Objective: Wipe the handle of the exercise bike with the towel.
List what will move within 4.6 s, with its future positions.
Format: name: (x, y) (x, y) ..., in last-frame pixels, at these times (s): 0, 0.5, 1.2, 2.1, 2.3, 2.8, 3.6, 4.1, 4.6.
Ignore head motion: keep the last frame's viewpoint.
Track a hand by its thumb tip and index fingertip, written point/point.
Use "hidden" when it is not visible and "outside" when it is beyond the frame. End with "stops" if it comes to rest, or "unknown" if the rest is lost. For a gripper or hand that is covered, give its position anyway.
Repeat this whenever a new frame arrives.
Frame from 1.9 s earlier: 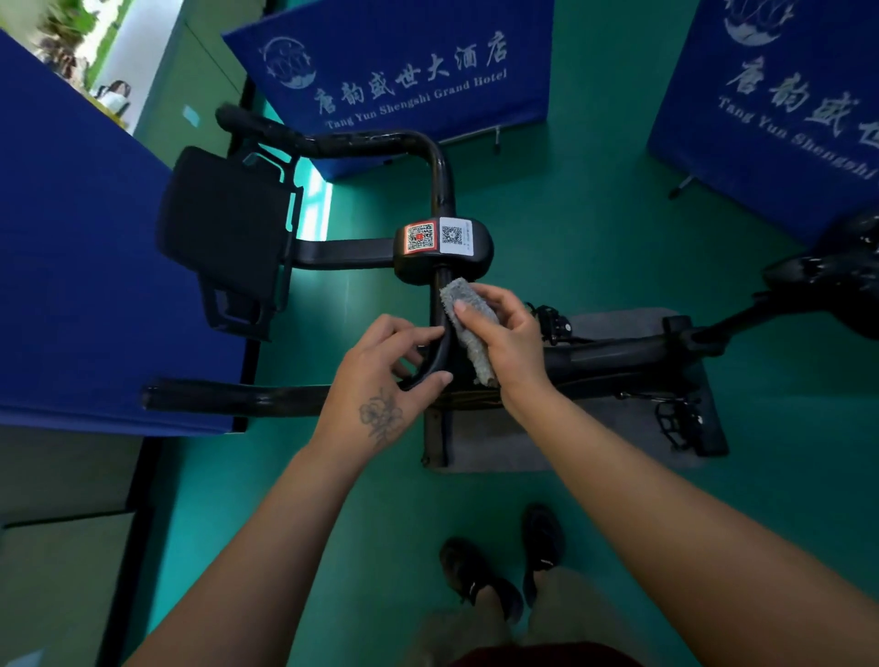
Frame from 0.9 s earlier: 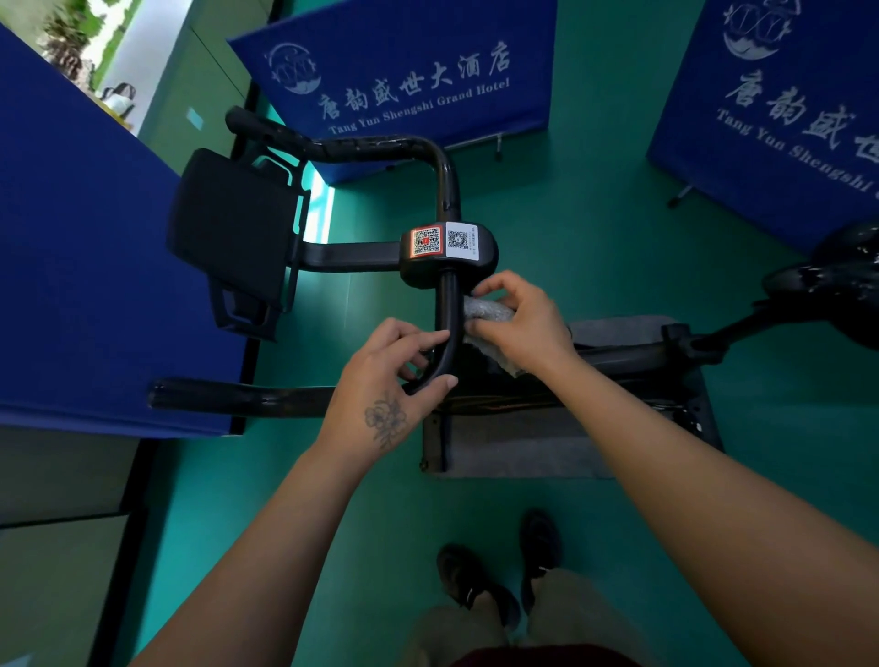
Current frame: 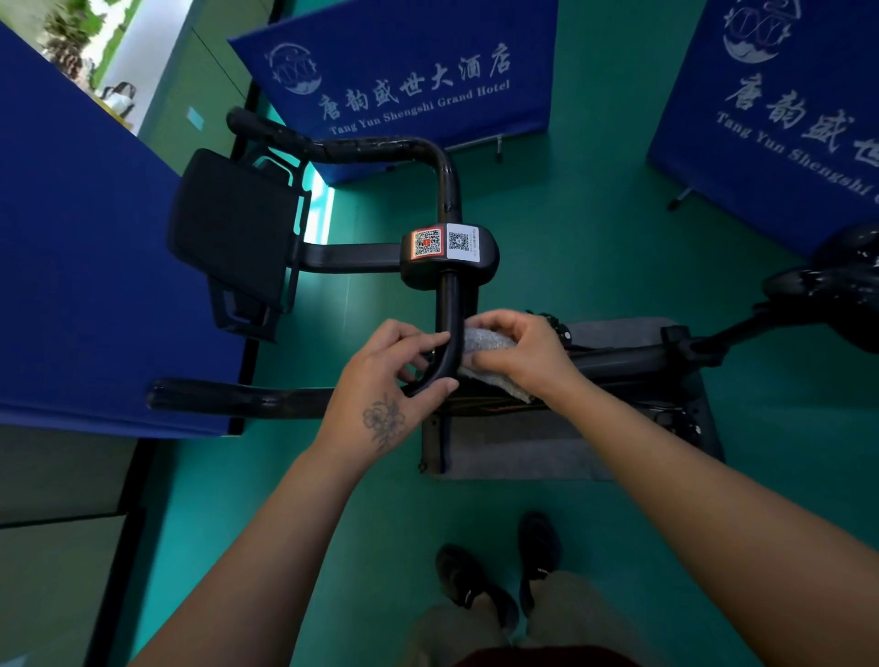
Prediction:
folded gray towel: (489, 353) (487, 359) (475, 383) (480, 375) (478, 382) (472, 391) (441, 420) (459, 414) (442, 427)
left hand: (453, 382)/(447, 335) (416, 405)/(407, 364) (409, 410)/(400, 386) (407, 410)/(396, 384) (406, 410)/(396, 384) (405, 411)/(396, 384) (382, 412)/(380, 382) (367, 415)/(367, 382) (336, 416)/(333, 388)
right hand: (468, 361)/(467, 327) (465, 374)/(466, 335) (452, 394)/(457, 355) (449, 384)/(461, 347) (445, 389)/(461, 352) (439, 397)/(459, 361) (417, 426)/(428, 394) (437, 421)/(455, 383) (419, 434)/(441, 402)

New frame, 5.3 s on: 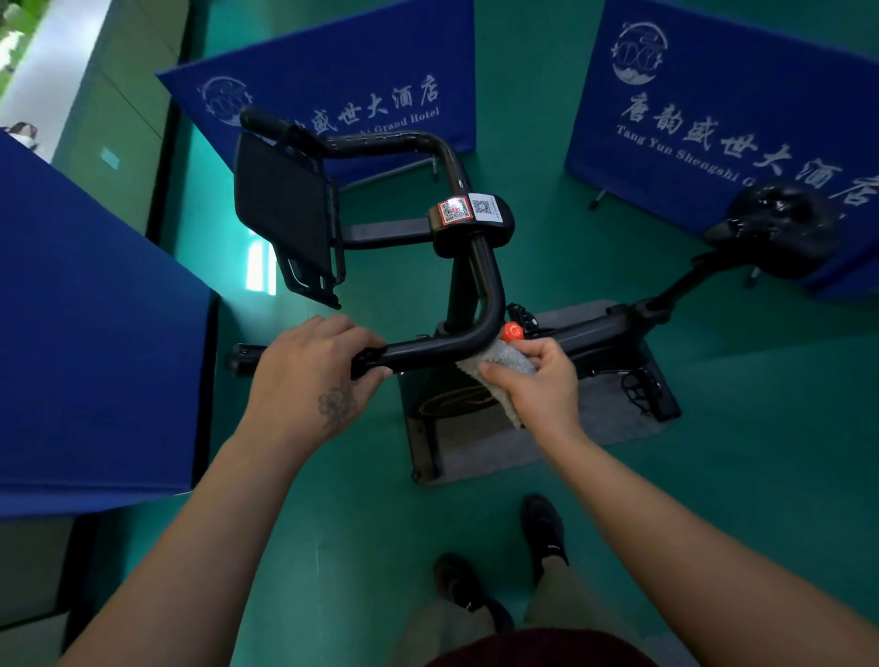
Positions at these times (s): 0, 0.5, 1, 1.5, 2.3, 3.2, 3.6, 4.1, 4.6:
folded gray towel: (499, 371) (475, 385) (451, 394) (451, 395) (408, 403) (427, 400) (381, 409) (357, 412) (362, 410)
left hand: (386, 366)/(374, 342) (378, 370)/(372, 343) (344, 369)/(344, 353) (344, 371)/(344, 354) (329, 374)/(323, 355) (328, 376)/(320, 357) (326, 379)/(319, 357) (315, 385)/(323, 354) (302, 384)/(316, 354)
right hand: (480, 369)/(510, 353) (456, 378)/(493, 367) (427, 387)/(469, 374) (431, 387)/(469, 376) (390, 393)/(424, 382) (415, 391)/(446, 383) (362, 399)/(397, 389) (340, 396)/(375, 389) (349, 393)/(378, 389)

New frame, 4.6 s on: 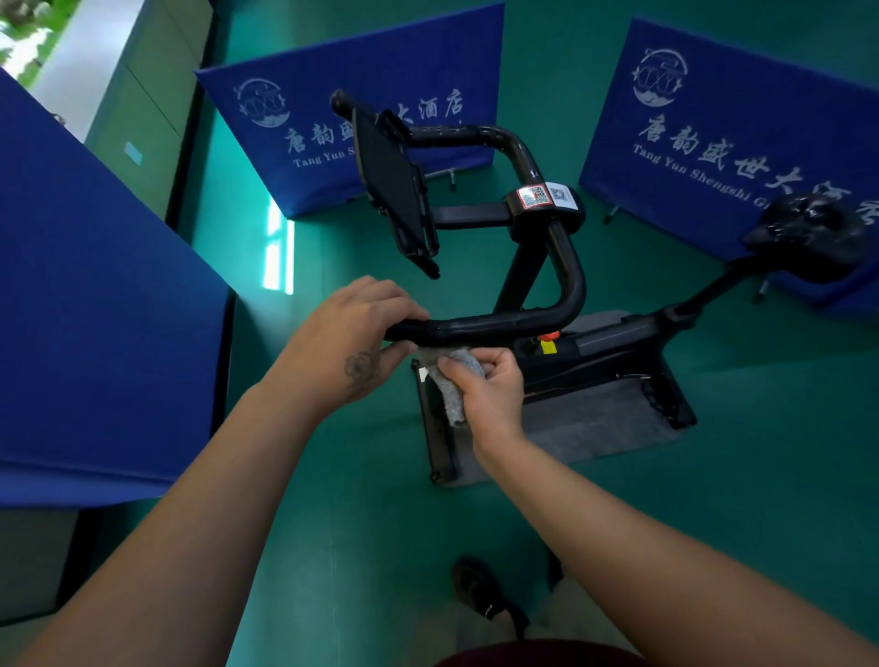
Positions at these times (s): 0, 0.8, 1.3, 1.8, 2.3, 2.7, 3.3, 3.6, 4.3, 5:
folded gray towel: (452, 378) (412, 381) (413, 384) (387, 385) (362, 381) (352, 368) (350, 353) (349, 352) (365, 359) (324, 328)
left hand: (408, 346)/(423, 317) (397, 345)/(398, 305) (398, 347)/(400, 293) (384, 371)/(373, 368) (382, 383)/(348, 341) (374, 370)/(344, 329) (373, 346)/(336, 303) (372, 346)/(335, 303) (387, 352)/(346, 306) (342, 349)/(306, 279)
right hand: (439, 362)/(467, 359) (391, 361)/(419, 359) (395, 363)/(424, 364) (386, 396)/(409, 370) (386, 416)/(386, 371) (432, 391)/(433, 367) (400, 337)/(389, 304) (395, 334)/(387, 307) (433, 339)/(410, 308) (433, 338)/(412, 310)

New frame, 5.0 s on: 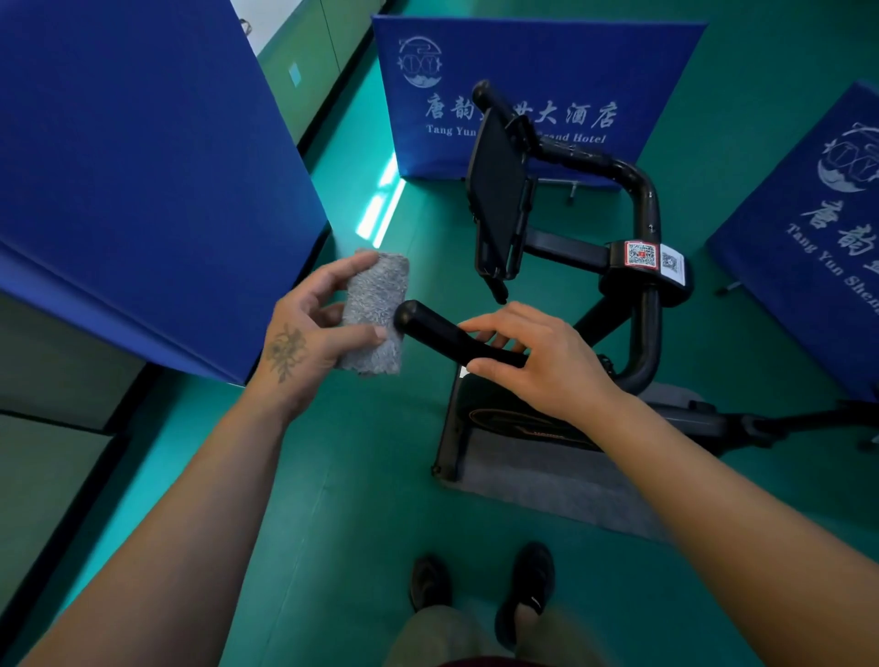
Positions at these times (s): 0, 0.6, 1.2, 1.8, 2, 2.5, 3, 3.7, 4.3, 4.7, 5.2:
folded gray towel: (375, 314) (378, 312) (370, 306) (472, 288) (453, 322) (452, 342) (464, 350) (566, 380) (635, 386) (645, 340) (643, 317)
left hand: (384, 339)/(376, 262) (393, 341)/(387, 262) (384, 332)/(371, 251) (461, 303)/(445, 227) (438, 317)/(439, 270) (417, 331)/(426, 295) (416, 331)/(424, 307) (537, 383)/(556, 340) (579, 387)/(576, 362) (589, 385)/(581, 365) (612, 363)/(586, 360)
right hand: (474, 362)/(465, 326) (472, 363)/(464, 326) (478, 365)/(473, 328) (478, 337)/(536, 220) (437, 341)/(463, 279) (432, 357)/(451, 311) (448, 359)/(457, 319) (560, 395)/(551, 352) (637, 399)/(609, 365) (678, 353)/(630, 338) (671, 323)/(636, 316)

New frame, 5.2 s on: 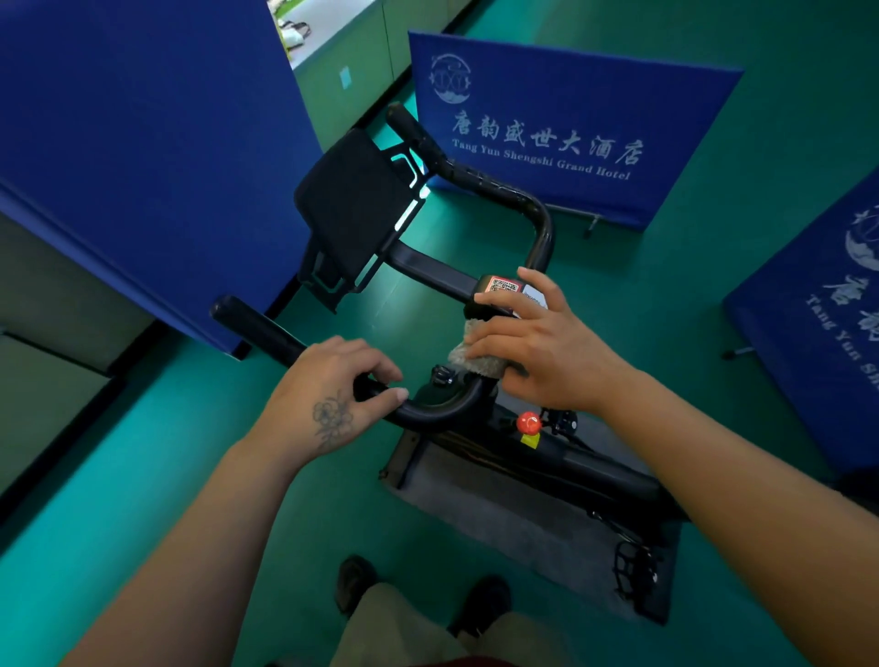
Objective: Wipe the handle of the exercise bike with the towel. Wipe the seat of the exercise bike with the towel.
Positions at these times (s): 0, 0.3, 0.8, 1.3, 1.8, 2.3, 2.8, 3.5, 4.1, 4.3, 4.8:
folded gray towel: (479, 353) (490, 346) (486, 357) (506, 375) (651, 455) outside outside outside outside (875, 493) (861, 489)
left hand: (407, 390)/(397, 383) (432, 380)/(422, 376) (477, 356)/(470, 345) (499, 374)/(485, 337) (622, 430)/(619, 376) (753, 550)/(773, 497) outside (878, 555)/outside (816, 501)/(817, 470) (812, 496)/(819, 474) (808, 499)/(815, 474)
right hand: (506, 364)/(473, 351) (508, 354)/(486, 339) (482, 381)/(490, 333) (517, 377)/(542, 319) (650, 462)/(691, 420) outside outside outside outside outside/(868, 465) (859, 502)/(842, 465)

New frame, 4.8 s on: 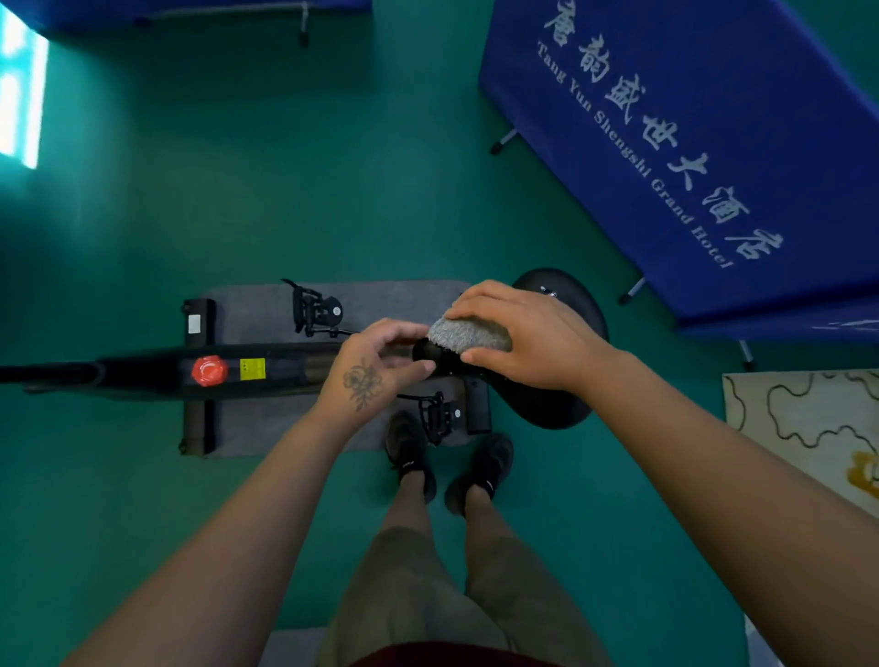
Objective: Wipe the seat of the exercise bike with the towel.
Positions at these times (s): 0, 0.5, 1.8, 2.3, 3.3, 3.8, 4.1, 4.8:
folded gray towel: (468, 336) (481, 337) (500, 347) (510, 353) (479, 334) (487, 324) (502, 312) (541, 284)
left hand: (430, 366)/(431, 334) (429, 369)/(427, 337) (430, 370)/(430, 339) (430, 370)/(428, 340) (431, 344)/(433, 338) (436, 336)/(432, 341) (438, 335)/(430, 342) (450, 335)/(444, 335)
right hand: (465, 355)/(451, 313) (477, 351)/(461, 324) (493, 353)/(483, 335) (504, 365)/(495, 344) (479, 321)/(464, 319) (487, 314)/(472, 314) (493, 305)/(487, 302) (530, 294)/(512, 290)

